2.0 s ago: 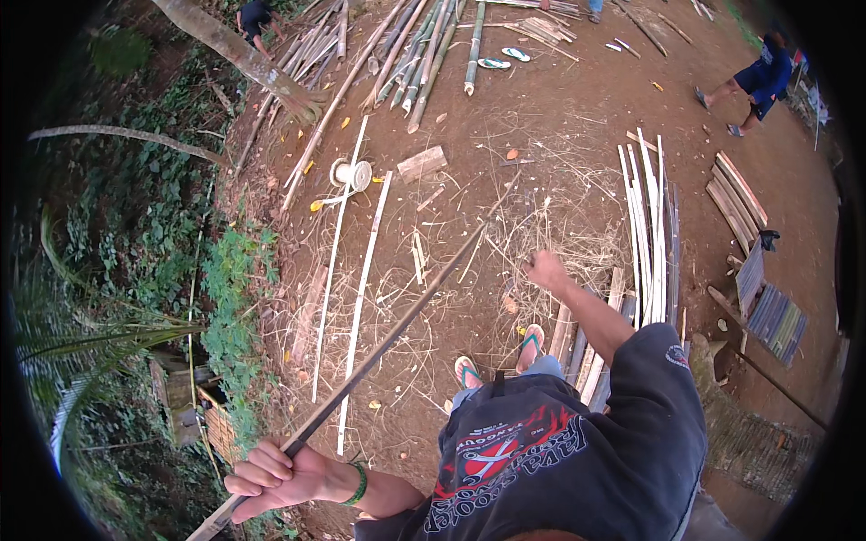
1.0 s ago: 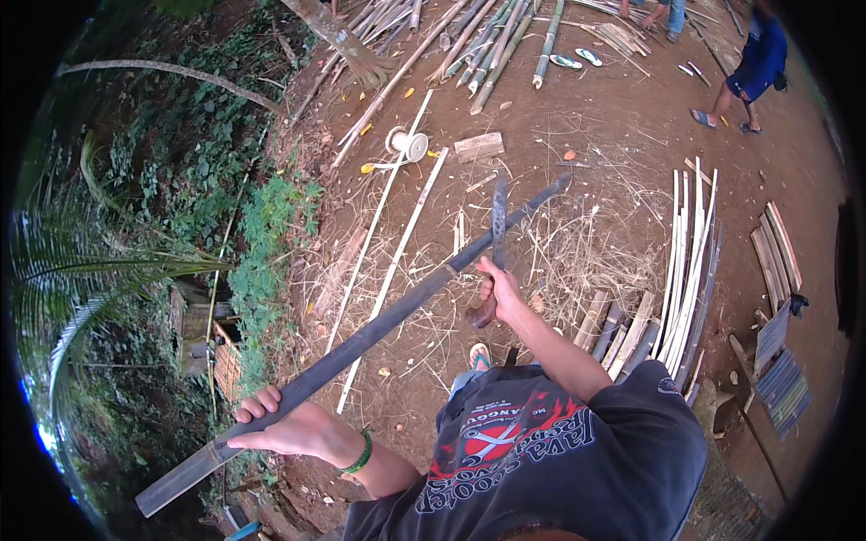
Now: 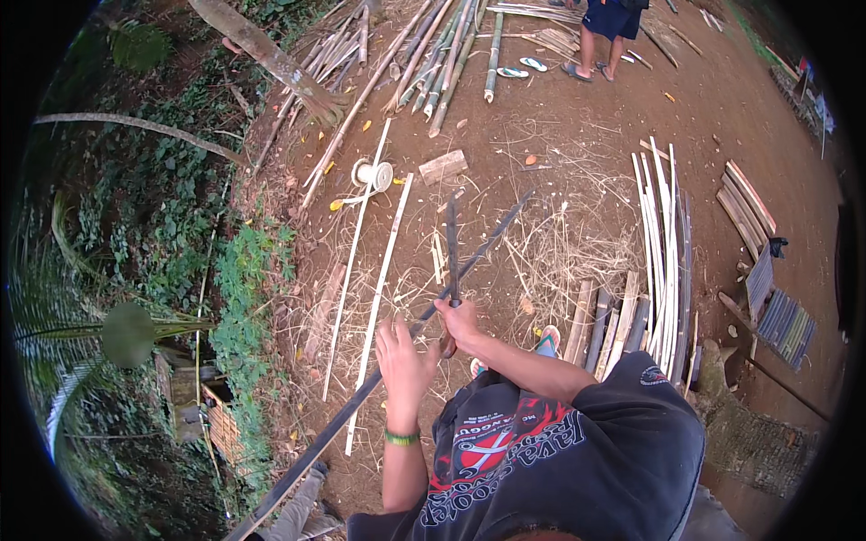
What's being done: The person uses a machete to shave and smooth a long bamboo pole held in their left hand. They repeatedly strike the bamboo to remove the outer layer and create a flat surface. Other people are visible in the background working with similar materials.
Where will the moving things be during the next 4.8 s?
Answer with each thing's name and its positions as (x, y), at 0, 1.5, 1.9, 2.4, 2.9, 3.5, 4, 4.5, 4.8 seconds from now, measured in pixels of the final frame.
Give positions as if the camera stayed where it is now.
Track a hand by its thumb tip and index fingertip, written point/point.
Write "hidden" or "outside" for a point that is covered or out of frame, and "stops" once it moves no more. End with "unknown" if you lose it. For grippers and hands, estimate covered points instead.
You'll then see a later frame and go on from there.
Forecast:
long split bamboo strip, dark outside and pale inside: (413, 329) (498, 263) (514, 222) (509, 203) (531, 184) (549, 200) (471, 210) (460, 189) (420, 209)
machete with a curved wooden handle: (453, 270) (487, 286) (481, 294) (489, 244) (563, 95) (613, 141) (454, 332) (489, 156) (434, 353)
left hand: (426, 343)/(405, 321) (479, 351)/(472, 363) (455, 376)/(453, 379) (438, 393)/(435, 393) (431, 423)/(430, 412) (435, 422)/(434, 412) (449, 382)/(444, 390) (439, 418)/(439, 417) (430, 403)/(429, 401)
right hand: (438, 301)/(444, 309) (533, 284)/(541, 282) (539, 270)/(543, 267) (544, 256)/(551, 255) (602, 146)/(610, 147) (611, 173)/(615, 179) (506, 327)/(515, 319) (533, 205)/(542, 206) (485, 317)/(493, 307)

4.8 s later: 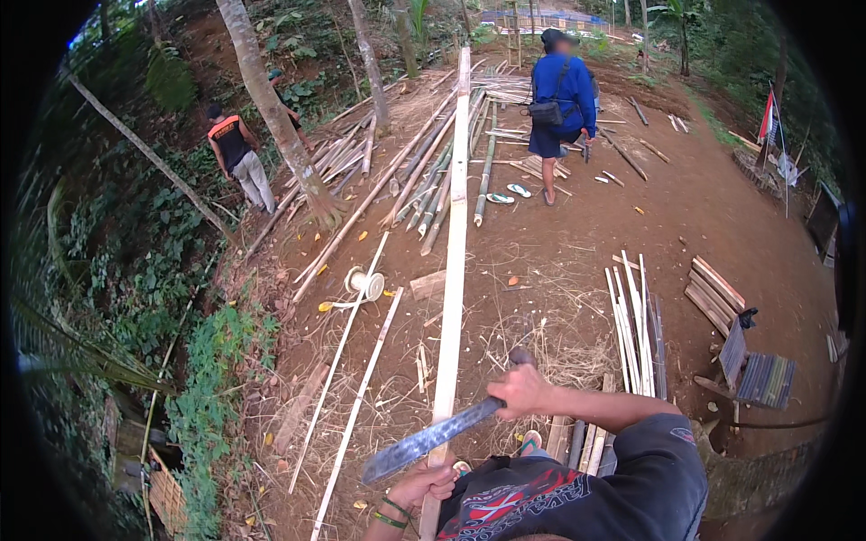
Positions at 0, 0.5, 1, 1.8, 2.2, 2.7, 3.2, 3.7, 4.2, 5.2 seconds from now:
long split bamboo strip, dark outside and pale inside: (453, 298) (436, 295) (434, 289) (441, 333) (441, 349) (453, 326) (442, 286) (443, 296) (469, 337) (446, 364)
machete with a curved wooden handle: (451, 427) (453, 373) (485, 225) (518, 253) (456, 370) (488, 272) (495, 239) (471, 335) (459, 337) (434, 385)
left hand: (450, 469)/(448, 469) (446, 472)/(441, 469) (439, 493)/(439, 487) (442, 489)/(437, 485) (443, 459)/(440, 459) (446, 481)/(438, 474) (443, 492)/(436, 484) (450, 457)/(439, 463) (443, 445)/(425, 445) (452, 436)/(446, 437)
right hand: (499, 394)/(506, 386) (500, 338)/(505, 333) (517, 261)/(524, 260) (522, 274)/(529, 274) (488, 394)/(493, 395) (505, 319)/(509, 324) (508, 281)/(515, 286) (484, 386)/(493, 389) (446, 384)/(455, 389) (474, 409)/(485, 411)

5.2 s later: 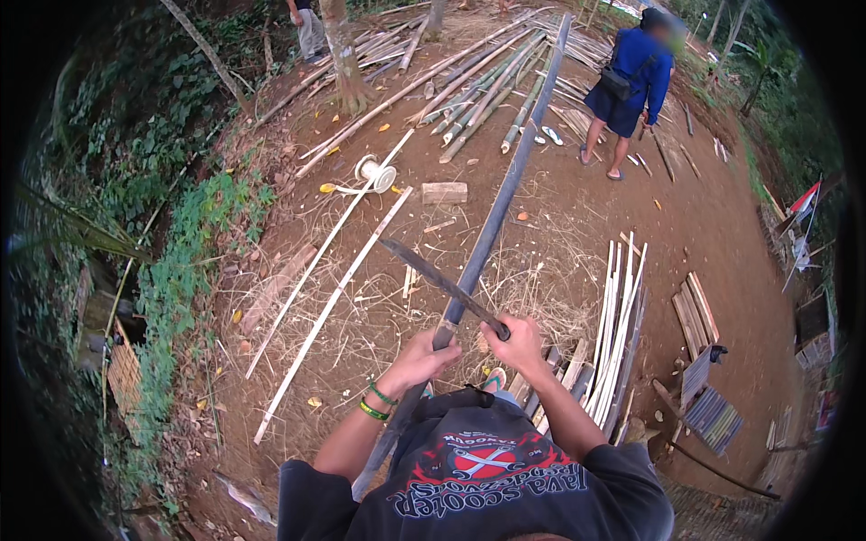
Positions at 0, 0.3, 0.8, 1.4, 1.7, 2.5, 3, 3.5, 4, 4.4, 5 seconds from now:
long split bamboo strip, dark outside and pale inside: (474, 270) (466, 258) (487, 261) (513, 235) (526, 221) (518, 211) (498, 214) (470, 193) (483, 225) (476, 252) (457, 247)
machete with a curved wooden handle: (452, 289) (432, 307) (460, 290) (478, 288) (491, 264) (471, 300) (467, 305) (459, 308) (441, 288) (444, 323) (461, 237)
left hand: (460, 350)/(452, 350) (447, 328)/(440, 325) (456, 343)/(445, 333) (464, 356)/(456, 348) (466, 356)/(457, 350) (459, 351)/(444, 344) (445, 352)/(434, 342) (435, 360)/(422, 349) (429, 353)/(416, 345) (449, 331)/(432, 327) (459, 302)/(442, 293)
right hand: (487, 327)/(497, 332) (477, 338)/(486, 339) (511, 302)/(514, 300) (534, 302)/(537, 307) (534, 301)/(538, 300) (514, 314)/(521, 309) (520, 294)/(526, 294) (512, 286)/(519, 283) (490, 295)/(494, 291) (495, 323)/(501, 317) (516, 260)/(522, 255)

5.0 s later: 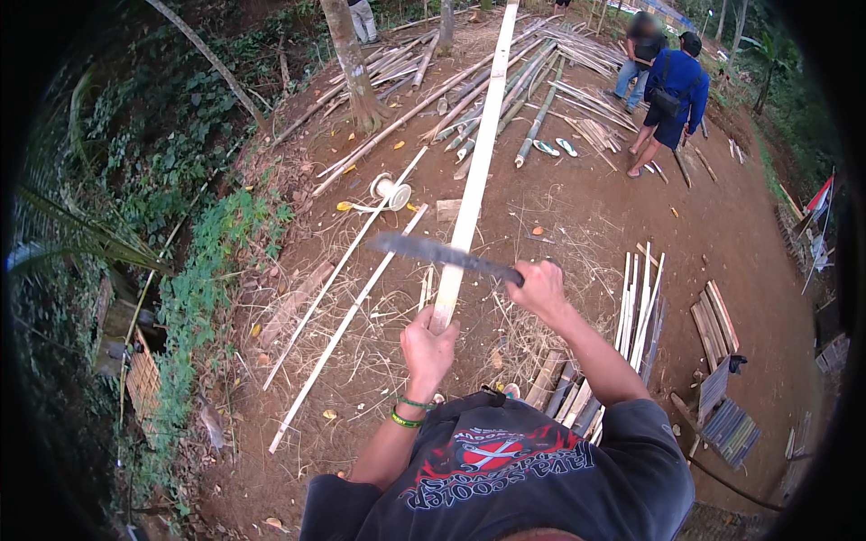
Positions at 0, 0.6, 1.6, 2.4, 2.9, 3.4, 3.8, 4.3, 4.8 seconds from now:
long split bamboo strip, dark outside and pale inside: (453, 270) (469, 256) (484, 230) (501, 252) (485, 239) (493, 230) (499, 212) (498, 237) (507, 282)
machete with a curved wooden handle: (460, 260) (452, 287) (513, 239) (617, 194) (542, 280) (542, 201) (598, 154) (473, 297) (536, 287)
left hand: (454, 324)/(439, 315) (448, 351)/(435, 340) (424, 402)/(414, 389) (363, 461)/(360, 446) (431, 411)/(426, 411) (427, 415)/(418, 418) (421, 426)/(413, 423) (421, 423)/(413, 424) (440, 410)/(435, 424)
right hand: (515, 281)/(521, 276) (513, 296)/(518, 296) (551, 262)/(556, 263) (627, 232)/(630, 235) (549, 304)/(550, 304) (563, 251)/(567, 255) (618, 200)/(622, 205) (531, 303)/(535, 298) (536, 311)/(536, 307)

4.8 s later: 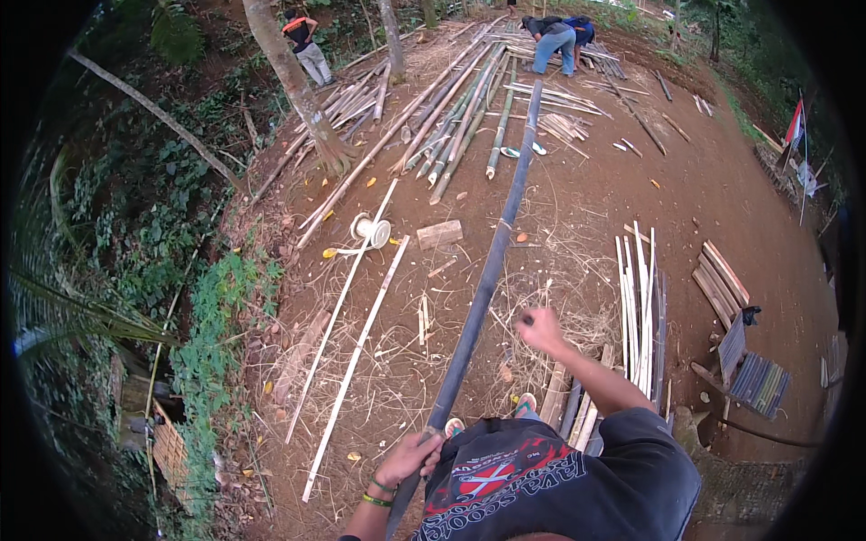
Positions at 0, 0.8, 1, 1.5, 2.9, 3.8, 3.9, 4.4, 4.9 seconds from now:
long split bamboo strip, dark outside and pale inside: (480, 304) (472, 304) (473, 300) (506, 256) (470, 250) (499, 240) (503, 234) (508, 269) (471, 285)
machete with a curved wooden handle: (514, 300) (482, 333) (492, 288) (537, 199) (456, 290) (613, 193) (593, 193) (540, 243) (522, 239)
left hand: (439, 439)/(438, 452) (444, 432)/(439, 439) (442, 450)/(435, 455) (438, 460)/(434, 463) (433, 366)/(441, 388) (409, 452)/(408, 468) (409, 451)/(412, 462) (438, 429)/(429, 437) (450, 359)/(455, 375)
right hand: (519, 324)/(519, 320) (502, 356)/(504, 357) (517, 311)/(521, 313) (513, 238)/(516, 250) (500, 314)/(500, 315) (607, 217)/(608, 225) (593, 236)/(593, 244) (508, 289)/(512, 296) (507, 295)/(516, 312)

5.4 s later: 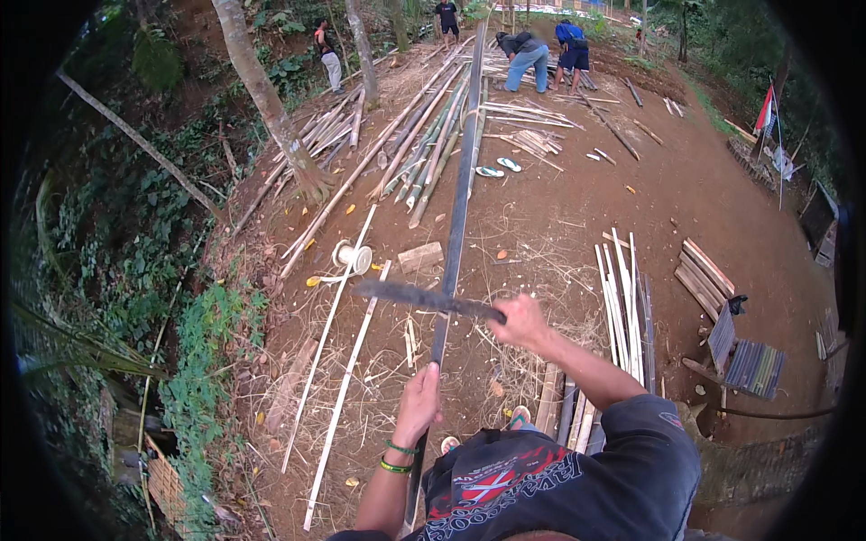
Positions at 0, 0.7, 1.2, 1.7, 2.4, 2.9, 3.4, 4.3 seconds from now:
long split bamboo strip, dark outside and pale inside: (448, 287) (437, 267) (437, 256) (457, 294) (449, 302) (448, 290) (455, 292) (440, 325)
machete with a curved wooden handle: (444, 303) (450, 274) (447, 331) (544, 258) (437, 345) (430, 350) (467, 262) (455, 312)
left hand: (435, 367)/(441, 387) (422, 387)/(429, 409) (421, 407)/(428, 429) (439, 428)/(437, 447) (436, 377)/(451, 399) (440, 401)/(443, 421) (442, 429)/(442, 447) (432, 406)/(444, 417)
right hand: (498, 316)/(502, 317) (507, 290)/(509, 293) (493, 303)/(496, 298) (546, 282)/(549, 286) (485, 350)/(492, 348) (488, 331)/(490, 332) (506, 282)/(509, 280) (499, 330)/(500, 326)

